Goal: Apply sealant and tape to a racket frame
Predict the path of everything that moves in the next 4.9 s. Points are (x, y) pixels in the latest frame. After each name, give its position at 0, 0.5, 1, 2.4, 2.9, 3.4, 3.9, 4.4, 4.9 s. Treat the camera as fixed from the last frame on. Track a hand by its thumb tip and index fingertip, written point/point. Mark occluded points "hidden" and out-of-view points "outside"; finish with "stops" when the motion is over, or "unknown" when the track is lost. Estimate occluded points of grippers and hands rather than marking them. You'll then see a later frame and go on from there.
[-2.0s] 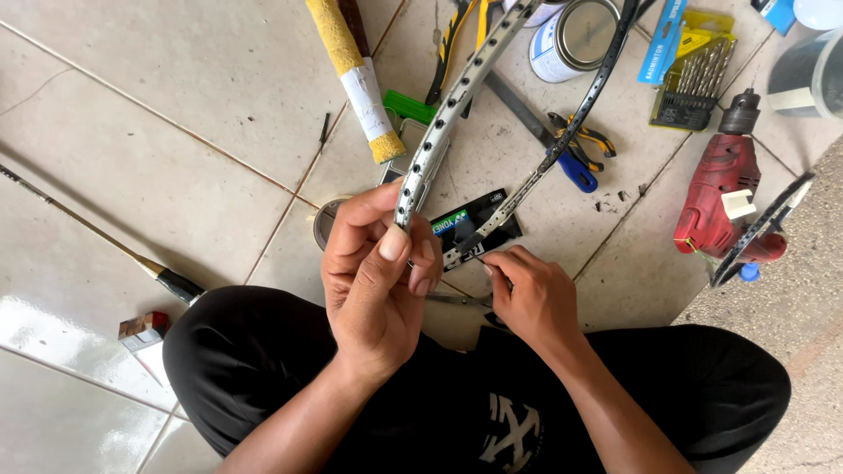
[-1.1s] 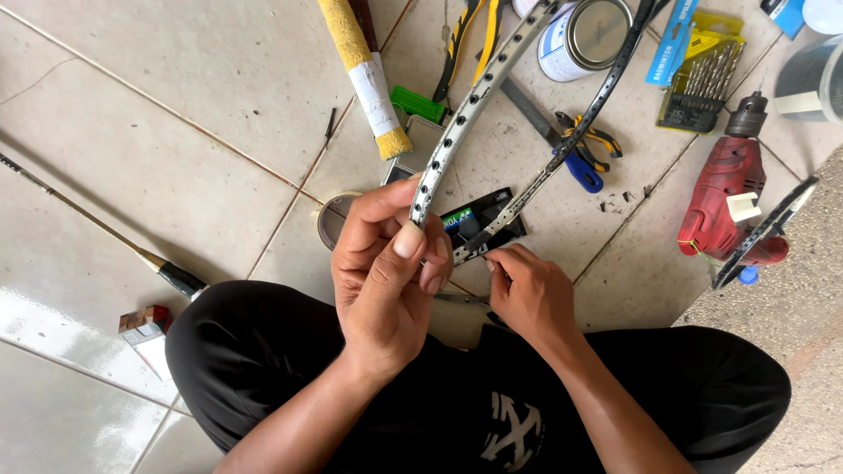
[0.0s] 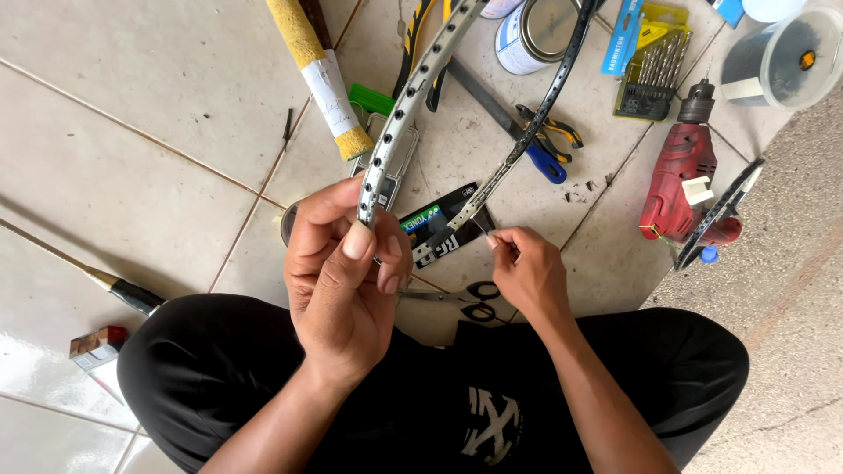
black and white badminton racket with orange grip: (416, 84) (412, 90) (405, 93) (407, 95) (408, 92) (406, 90) (403, 81) (397, 82) (390, 83)
thin metal applicator tool: (485, 233) (497, 239) (467, 256) (462, 250) (461, 252) (477, 249) (504, 233) stops
left hand: (359, 239)/(364, 188) (357, 238)/(366, 187) (355, 230)/(361, 183) (356, 230)/(366, 178) (354, 231)/(364, 180) (354, 228)/(364, 180) (350, 228)/(355, 181) (350, 226)/(355, 176) (345, 219)/(350, 171)
right hand: (493, 242)/(493, 246) (516, 238)/(508, 258) (485, 266)/(474, 256) (478, 257)/(468, 250) (481, 261)/(471, 253) (492, 259)/(483, 252) (515, 245)/(511, 239) (522, 250)/(511, 256) (477, 259)/(517, 253)

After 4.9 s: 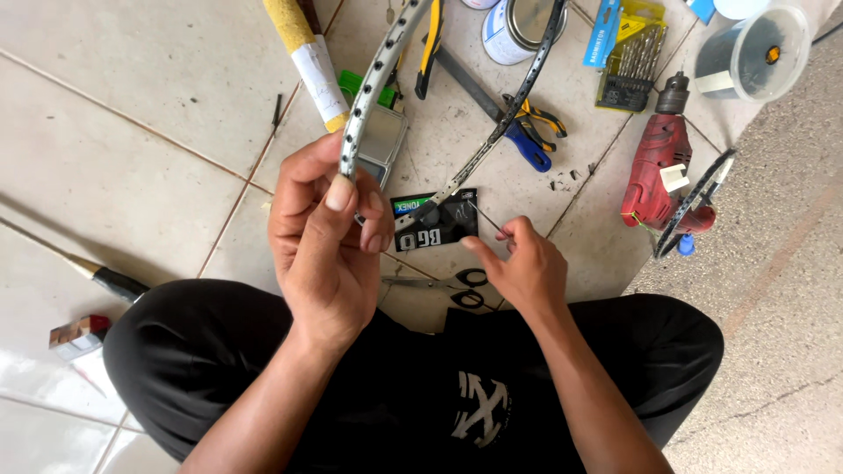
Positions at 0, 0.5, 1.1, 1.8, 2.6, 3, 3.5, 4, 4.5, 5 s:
black and white badminton racket with orange grip: (387, 55) (374, 65) (370, 60) (396, 59) (463, 57) (452, 54) (487, 65) (560, 98) (562, 96) (469, 50)
thin metal applicator tool: (495, 225) (489, 217) (463, 238) (486, 236) (479, 241) (471, 244) (472, 244) (477, 239) (484, 239) (459, 255)
left hand: (343, 190)/(348, 142) (340, 182)/(346, 137) (335, 178)/(344, 134) (347, 191)/(356, 146) (385, 216)/(390, 168) (382, 213)/(387, 162) (402, 223)/(406, 177) (441, 249)/(446, 208) (442, 250)/(447, 216) (391, 218)/(400, 169)
right hand: (467, 244)/(505, 240) (495, 232)/(496, 220) (475, 247)/(466, 238) (498, 247)/(493, 241) (492, 258)/(487, 251) (481, 256)/(476, 251) (483, 260)/(479, 252) (491, 254)/(484, 243) (493, 255)/(492, 248) (466, 271)/(467, 266)

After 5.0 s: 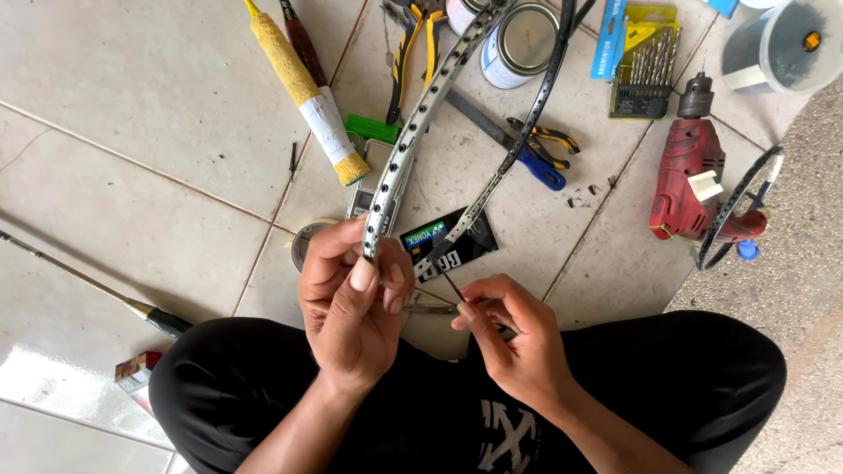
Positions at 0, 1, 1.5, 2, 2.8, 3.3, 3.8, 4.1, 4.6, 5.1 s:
black and white badminton racket with orange grip: (424, 111) (484, 123) (478, 119) (473, 113) (470, 106) (469, 104) (478, 109) (519, 97) (519, 87) (517, 87)
thin metal applicator tool: (457, 291) (525, 294) (497, 284) (489, 291) (501, 292) (502, 288) (532, 303) (571, 285) (555, 269) (527, 256)
left hand: (364, 273)/(369, 226) (310, 222)/(321, 191) (309, 223)/(322, 191) (306, 223)/(327, 184) (318, 231)/(340, 181) (313, 226)/(334, 180) (309, 219)/(331, 194) (339, 237)/(369, 222) stops
right hand: (465, 306)/(465, 302) (530, 314)/(536, 305) (512, 311)/(508, 300) (507, 322)/(500, 309) (513, 322)/(509, 310) (511, 319)/(512, 309) (534, 324)/(538, 317) (577, 304)/(582, 296) (571, 289)/(571, 288) (553, 284)/(550, 271)

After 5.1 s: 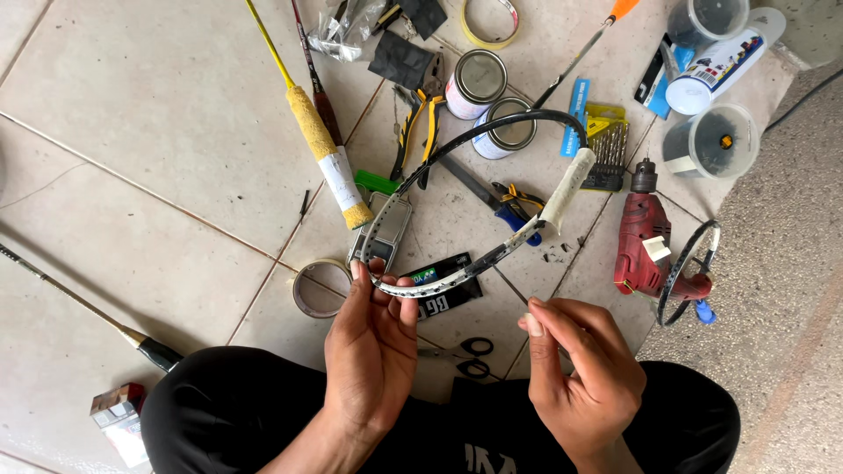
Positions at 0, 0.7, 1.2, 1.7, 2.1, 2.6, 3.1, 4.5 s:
black and white badminton racket with orange grip: (507, 161) (510, 161) (512, 173) (495, 160) (511, 165) (515, 166) (519, 168) (536, 168)
thin metal applicator tool: (516, 291) (505, 305) (621, 269) (601, 283) (600, 267) (600, 273) (559, 279) (588, 272)
left hand: (355, 271)/(380, 265) (356, 270)/(381, 266) (370, 279)/(346, 242) (434, 305)/(448, 321) (456, 306)/(465, 293) (453, 305)/(459, 283) (456, 308)/(466, 288) (462, 308)/(473, 286)
right hand: (537, 314)/(534, 303) (528, 326)/(523, 316) (631, 298)/(632, 282) (596, 293)/(599, 284) (602, 287)/(602, 274) (607, 288)/(603, 276) (552, 286)/(555, 276) (582, 288)/(587, 277)

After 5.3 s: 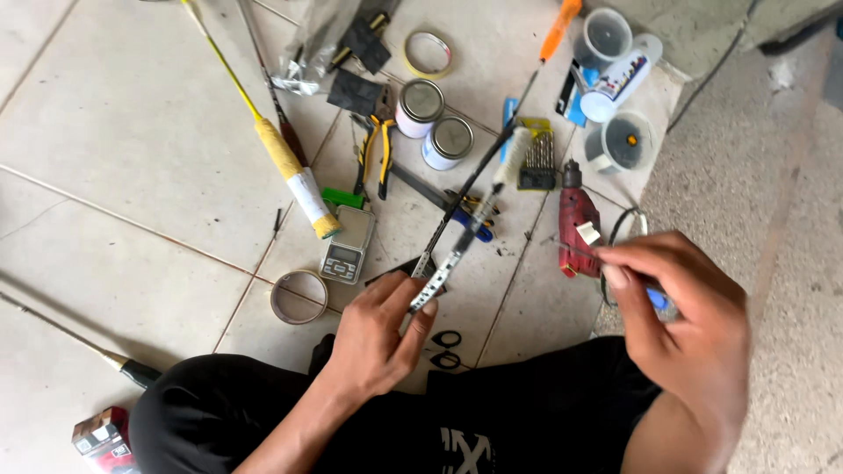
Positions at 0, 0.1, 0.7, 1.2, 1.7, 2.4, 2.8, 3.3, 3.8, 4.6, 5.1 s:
black and white badminton racket with orange grip: (490, 171) (490, 171) (493, 179) (497, 176) (497, 174) (496, 175) (496, 176) (497, 174) (449, 163) stops
thin metal applicator tool: (582, 252) (599, 278) (540, 277) (523, 278) (519, 276) (520, 275) (521, 274) (509, 294) (423, 295) (423, 298) (438, 309)
left hand: (431, 304)/(437, 293) (430, 303)/(430, 294) (430, 311)/(436, 294) (430, 312)/(438, 296) (431, 312)/(439, 295) (431, 310)/(437, 294) (432, 311)/(440, 293) (433, 311)/(438, 291) (375, 273)/(389, 255) (380, 271)/(390, 256) (383, 277)/(396, 264)
right hand: (616, 266)/(598, 254) (601, 290)/(602, 273) (566, 284)/(557, 285) (558, 286)/(540, 283) (555, 286)/(539, 281) (547, 286)/(534, 283) (550, 285)/(538, 284) (538, 307)/(526, 301) (441, 305)/(434, 295) (436, 302)/(428, 298) (450, 311)/(439, 307)

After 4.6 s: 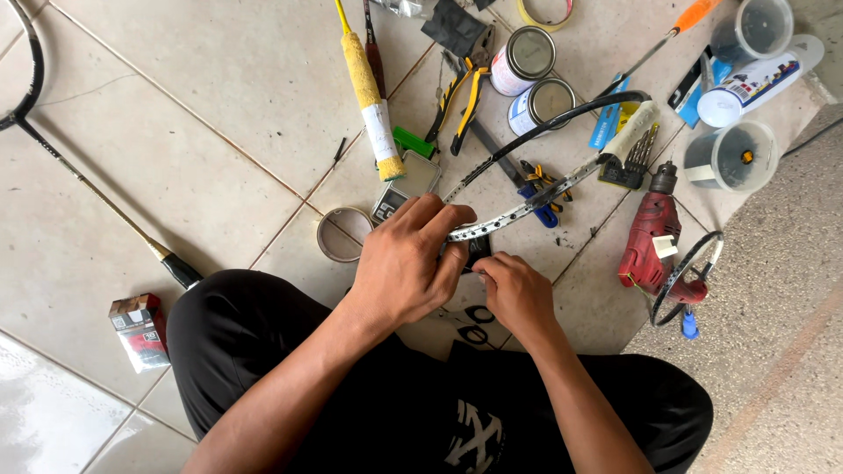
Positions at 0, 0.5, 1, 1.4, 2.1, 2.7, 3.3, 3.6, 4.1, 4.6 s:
black and white badminton racket with orange grip: (569, 134) (575, 138) (618, 145) stops
thin metal applicator tool: (472, 270) (495, 288) (615, 274) (614, 279) (621, 276) (619, 273) (624, 274) (620, 274) (607, 280) (615, 277)
left hand: (457, 236)/(471, 222) (460, 243)/(477, 232) (484, 270)/(504, 250) stops
right hand: (484, 277)/(477, 271) (506, 294)/(498, 287) (633, 297)/(637, 296) (637, 297)/(634, 300) (639, 297)/(640, 298) (635, 293)/(634, 294) (644, 298)/(643, 292) (642, 295)/(637, 288) (632, 300)/(624, 293) (637, 298)/(631, 289)

